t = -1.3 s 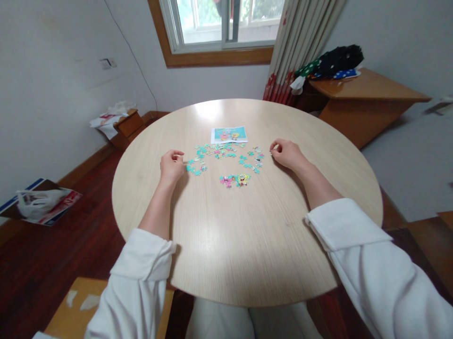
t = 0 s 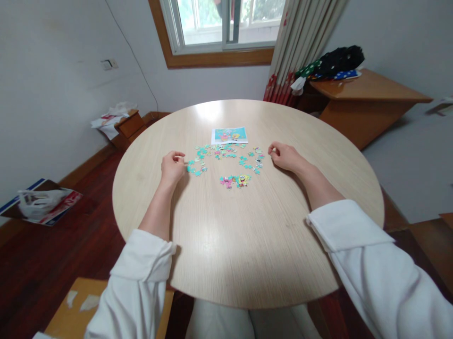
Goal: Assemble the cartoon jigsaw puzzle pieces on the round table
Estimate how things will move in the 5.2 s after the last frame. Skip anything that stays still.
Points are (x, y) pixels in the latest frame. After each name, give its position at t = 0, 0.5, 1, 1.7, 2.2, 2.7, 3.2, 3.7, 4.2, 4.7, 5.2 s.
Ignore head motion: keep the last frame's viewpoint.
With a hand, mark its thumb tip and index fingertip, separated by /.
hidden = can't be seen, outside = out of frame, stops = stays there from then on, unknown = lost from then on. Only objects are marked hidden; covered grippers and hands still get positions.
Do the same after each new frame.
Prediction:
teal patterned puzzle piece: (242, 162) (242, 162) (242, 162) (242, 162) (242, 162) (242, 163) (243, 163) (243, 163) (225, 157) (218, 163) (218, 167)
left hand: (182, 160)/(184, 158) (183, 159)/(185, 158) (183, 160)/(186, 158) (192, 161)/(193, 161) (190, 163)/(191, 160) (190, 164)/(191, 160) (189, 163)/(190, 159) (188, 163)/(192, 159) (193, 165)/(193, 161) (195, 164)/(195, 162) (203, 164)/(203, 163)
right hand: (273, 155)/(267, 155) (272, 152)/(267, 151) (250, 162)/(245, 165) (241, 168)/(237, 171) (242, 167)/(238, 170) (242, 167)/(238, 169) (245, 164)/(239, 167) (246, 163)/(239, 166) (228, 161)/(223, 160) (219, 164)/(220, 165) (221, 165)/(217, 166)

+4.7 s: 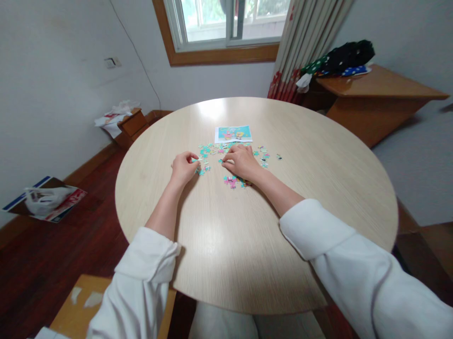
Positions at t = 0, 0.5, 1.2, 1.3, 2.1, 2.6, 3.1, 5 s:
teal patterned puzzle piece: (221, 162) (220, 166) (220, 166) (220, 166) (218, 157) (231, 160) (246, 161) (240, 170)
left hand: (197, 163)/(198, 160) (205, 162)/(205, 162) (210, 164)/(210, 164) (214, 166)/(213, 165) (216, 161)/(215, 165) (212, 160)/(210, 166) (206, 157)/(204, 163) unknown
right hand: (222, 163)/(223, 164) (224, 164)/(220, 165) (225, 165)/(221, 165) (224, 165)/(220, 165) (222, 154)/(220, 155) (225, 153)/(228, 155) (244, 165)/(244, 156) (239, 175)/(234, 168)

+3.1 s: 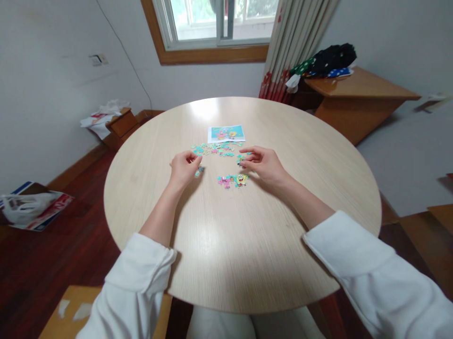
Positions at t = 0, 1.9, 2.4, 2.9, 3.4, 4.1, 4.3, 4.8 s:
teal patterned puzzle piece: (240, 161) (235, 170) (234, 172) (250, 153) (252, 153) (250, 176) stops
right hand: (238, 165)/(238, 156) (233, 175)/(228, 169) (232, 178)/(228, 170) (245, 158)/(242, 153) (248, 154)/(249, 149) (246, 174)/(247, 171) stops

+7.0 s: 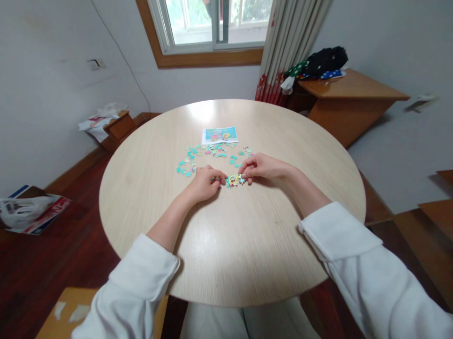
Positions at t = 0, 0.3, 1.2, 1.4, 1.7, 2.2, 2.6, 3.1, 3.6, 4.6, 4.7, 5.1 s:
teal patterned puzzle piece: (241, 180) (241, 180) (242, 180) (243, 181) (243, 181) (254, 177) (255, 180) stops
left hand: (216, 182)/(225, 186) (217, 183)/(226, 186) (219, 184)/(229, 186) (218, 184)/(229, 186) (218, 185)/(228, 186) (218, 185)/(228, 186) (218, 185)/(228, 186) (218, 185)/(228, 187) (206, 174)/(213, 177) (197, 170)/(202, 172) stops
right hand: (238, 180)/(240, 177) (239, 181)/(239, 177) (239, 182)/(240, 178) (240, 184)/(240, 178) (241, 185)/(241, 180) (249, 179)/(252, 174) (247, 180)/(251, 172) (249, 180)/(254, 174) (251, 184)/(253, 174) stops

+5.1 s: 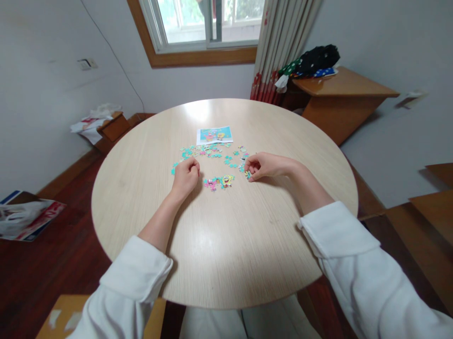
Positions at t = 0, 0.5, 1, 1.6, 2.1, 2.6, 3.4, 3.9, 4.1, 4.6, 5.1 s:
right hand: (246, 185)/(248, 174) (244, 181)/(249, 175) (244, 181)/(247, 178) (246, 184)/(248, 180) (245, 184)/(248, 181) (244, 184)/(248, 181) (244, 182)/(247, 180) (243, 181)/(246, 180) (244, 181)/(246, 180) (244, 181)/(246, 179) (241, 179)/(239, 180)

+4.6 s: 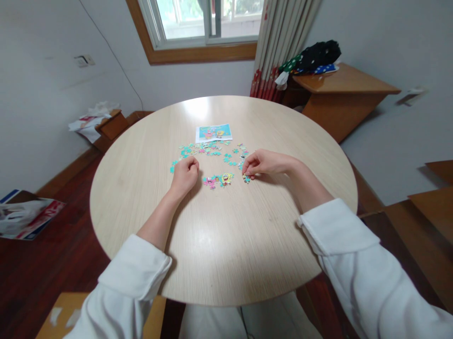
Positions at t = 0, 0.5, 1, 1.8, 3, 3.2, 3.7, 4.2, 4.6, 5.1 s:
teal patterned puzzle piece: (247, 180) (243, 178) (240, 176) (237, 178) (243, 158) stops
yellow and teal puzzle piece: (245, 176) (240, 175) (236, 173) (233, 175) hidden hidden hidden hidden hidden hidden
left hand: (192, 170)/(196, 172) (192, 170)/(197, 172) (194, 170)/(198, 171) (209, 174)/(208, 173) (196, 160)/(193, 161) (190, 153)/(187, 154) (177, 147)/(174, 148) (176, 145)/(170, 152) stops
right hand: (244, 179)/(245, 177) (240, 177)/(238, 178) (238, 173)/(235, 175) (235, 176)/(233, 179) (240, 155)/(239, 155) stops

